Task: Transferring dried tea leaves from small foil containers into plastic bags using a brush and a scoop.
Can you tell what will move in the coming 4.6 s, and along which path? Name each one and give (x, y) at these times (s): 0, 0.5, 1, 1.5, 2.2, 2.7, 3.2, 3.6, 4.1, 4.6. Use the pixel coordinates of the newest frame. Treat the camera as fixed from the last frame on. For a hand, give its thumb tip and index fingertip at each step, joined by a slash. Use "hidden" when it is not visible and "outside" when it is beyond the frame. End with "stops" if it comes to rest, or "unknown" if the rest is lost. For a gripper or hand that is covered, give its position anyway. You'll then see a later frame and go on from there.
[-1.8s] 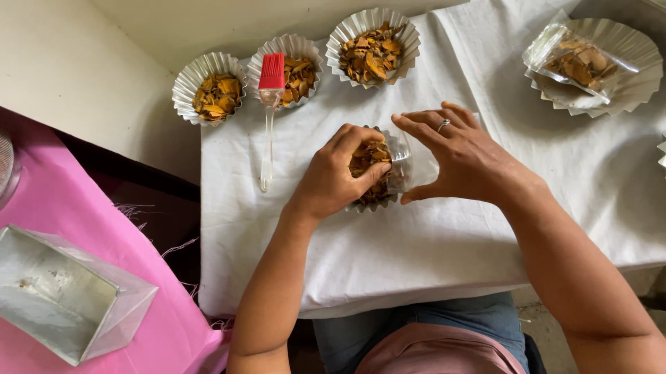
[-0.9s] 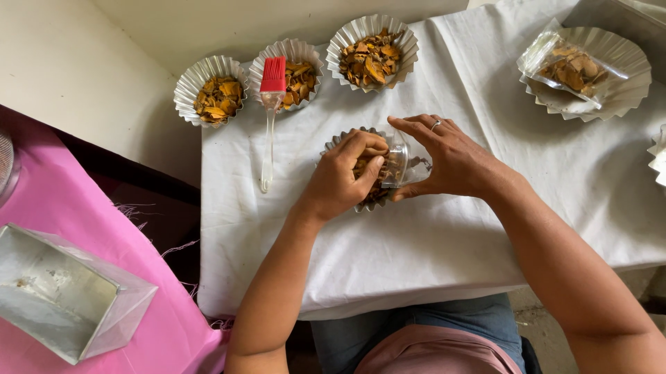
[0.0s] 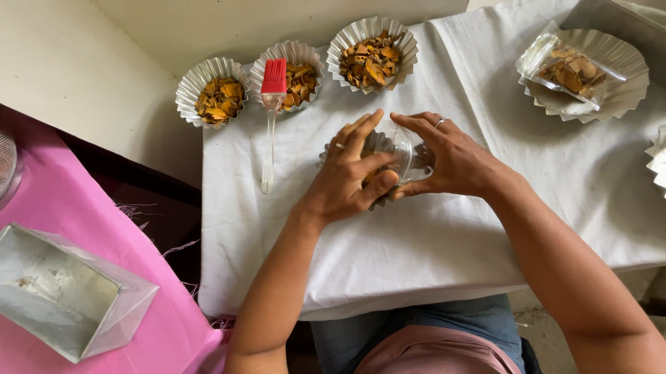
bunch of dried orange-brown leaf pieces: (369, 172) (365, 175) (366, 180) (363, 175) (365, 177) (367, 175) (366, 176) (358, 144) (376, 159) (377, 165)
left hand: (396, 179)/(401, 156) (368, 174)/(363, 150) (372, 190)/(369, 160) (383, 188)/(366, 149) (377, 189)/(364, 163) (381, 184)/(364, 166) (374, 173)/(365, 162) (357, 157)/(349, 144) (375, 166)/(375, 151) (372, 167)/(382, 158)

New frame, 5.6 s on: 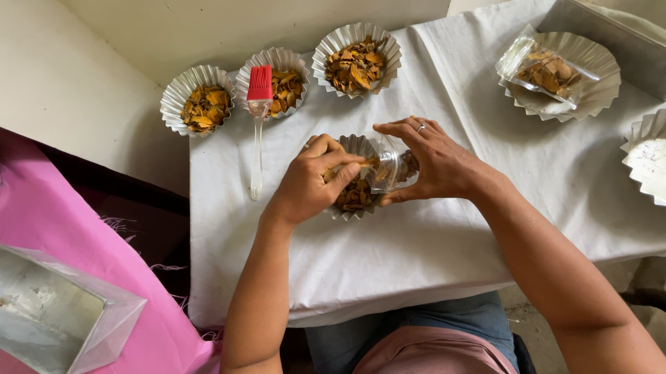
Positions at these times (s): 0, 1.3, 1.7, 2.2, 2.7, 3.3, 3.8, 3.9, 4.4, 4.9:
bunch of dried orange-brown leaf pieces: (366, 166) (361, 190) (360, 188) (346, 153) (356, 165) (364, 159) (372, 153) (372, 153) (404, 162) (406, 161)
left hand: (359, 166)/(364, 163) (349, 203)/(350, 180) (360, 192)/(360, 174) (353, 166)/(356, 139) (372, 172)/(375, 144) (373, 163)/(377, 149) (365, 158)/(369, 147) (365, 157)/(369, 149) (382, 177)/(387, 169) (382, 200)/(388, 171)

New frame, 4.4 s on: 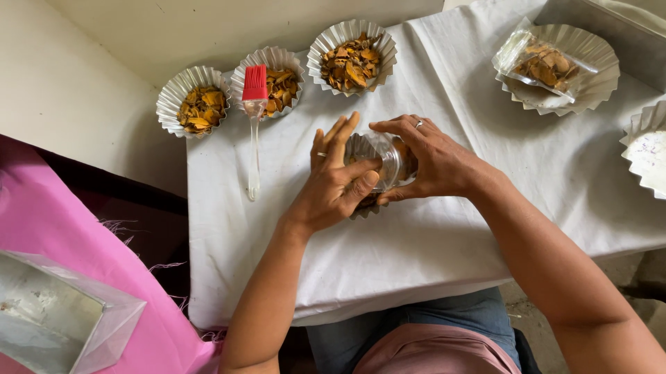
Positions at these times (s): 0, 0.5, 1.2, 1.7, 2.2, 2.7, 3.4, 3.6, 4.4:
clear plastic bag: (390, 160) (390, 160) (404, 138) (405, 138) (404, 137) (402, 140) (401, 141) (400, 143) (388, 157)
bunch of dried orange-brown leaf pieces: (401, 159) (402, 159) (418, 136) (418, 136) (416, 138) (415, 139) (415, 140) (414, 141) (401, 156)
left hand: (378, 175)/(383, 167) (378, 198)/(384, 169) (354, 185)/(379, 180) (352, 183)/(367, 177) (364, 202)/(369, 178) (367, 199)/(365, 177) (362, 180)/(364, 171) (350, 161)/(350, 154) (373, 162)/(369, 143)
right hand: (384, 207)/(378, 131) (382, 204)/(376, 128) (391, 178)/(394, 97) (391, 179)/(395, 100) (390, 182)/(392, 102) (390, 185)/(392, 107) (392, 187)/(392, 111) (392, 184)/(392, 111) (379, 192)/(371, 120)

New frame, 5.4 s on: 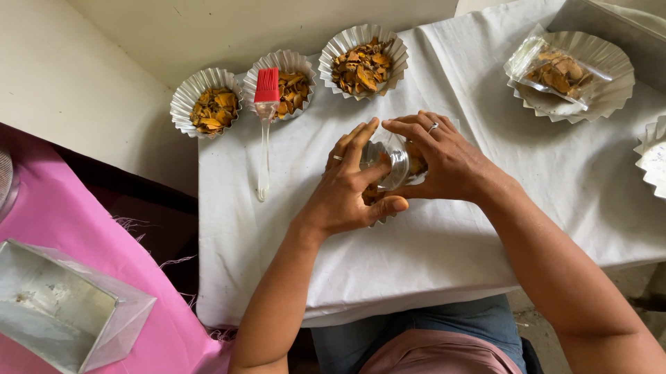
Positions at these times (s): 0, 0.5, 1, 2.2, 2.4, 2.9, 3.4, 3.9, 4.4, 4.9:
clear plastic bag: (399, 160) (399, 163) (400, 157) (408, 148) (407, 150) (399, 158) stops
bunch of dried orange-brown leaf pieces: (414, 159) (416, 162) (419, 156) (425, 147) (424, 148) (415, 157) stops
left hand: (410, 205)/(390, 167) (411, 211)/(391, 170) (397, 191)/(387, 150) (371, 186)/(375, 177) (364, 169)/(364, 155) (379, 161)/(369, 137) (365, 170)/(371, 131) (380, 165)/(376, 138) (370, 154)/(365, 135) (368, 168)/(360, 127)
right hand: (394, 196)/(390, 125) (393, 196)/(389, 126) (395, 195)/(395, 123) (399, 187)/(401, 112) (399, 186)/(398, 113) (391, 194)/(385, 122) stops

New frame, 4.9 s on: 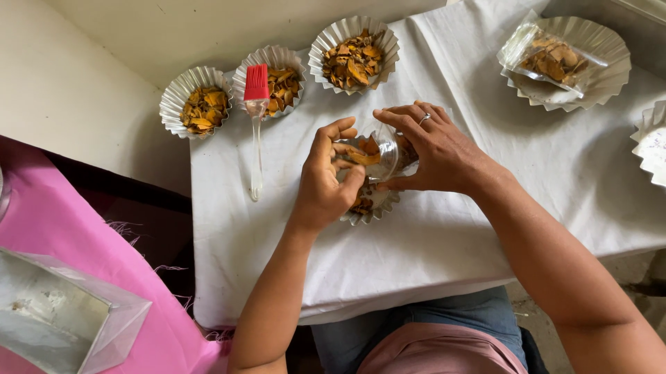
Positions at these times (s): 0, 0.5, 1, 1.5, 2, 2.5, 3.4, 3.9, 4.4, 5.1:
bunch of dried orange-brown leaf pieces: (405, 151) (406, 151) (412, 152) (411, 155) (409, 155) (409, 155) (405, 157) (407, 152) (408, 150) (390, 151)
left hand: (360, 164)/(350, 122) (366, 152)/(355, 137) (392, 184)/(388, 155) (363, 168)/(362, 142) (363, 202)/(362, 176) (363, 197)/(367, 182) (350, 145)/(355, 135) (365, 212)/(364, 182) (347, 171)/(351, 163) (360, 138)/(371, 126)
right hand: (384, 187)/(379, 116) (384, 185)/(379, 114) (380, 174)/(381, 113) (383, 181)/(381, 111) (384, 183)/(383, 109) (382, 186)/(382, 111) (381, 193)/(377, 116) (383, 187)/(381, 110) (385, 186)/(381, 110) (377, 187)/(378, 108)

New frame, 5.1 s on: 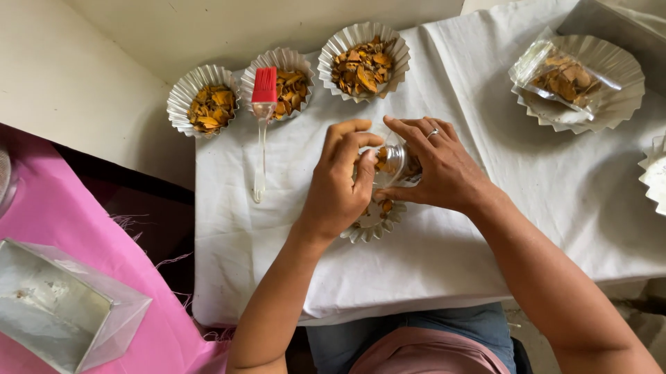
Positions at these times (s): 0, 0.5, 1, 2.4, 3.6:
left hand: (367, 150)/(379, 139) (340, 210)/(358, 186) (367, 209)/(375, 193) (349, 156)/(358, 149) (352, 163)/(347, 163)

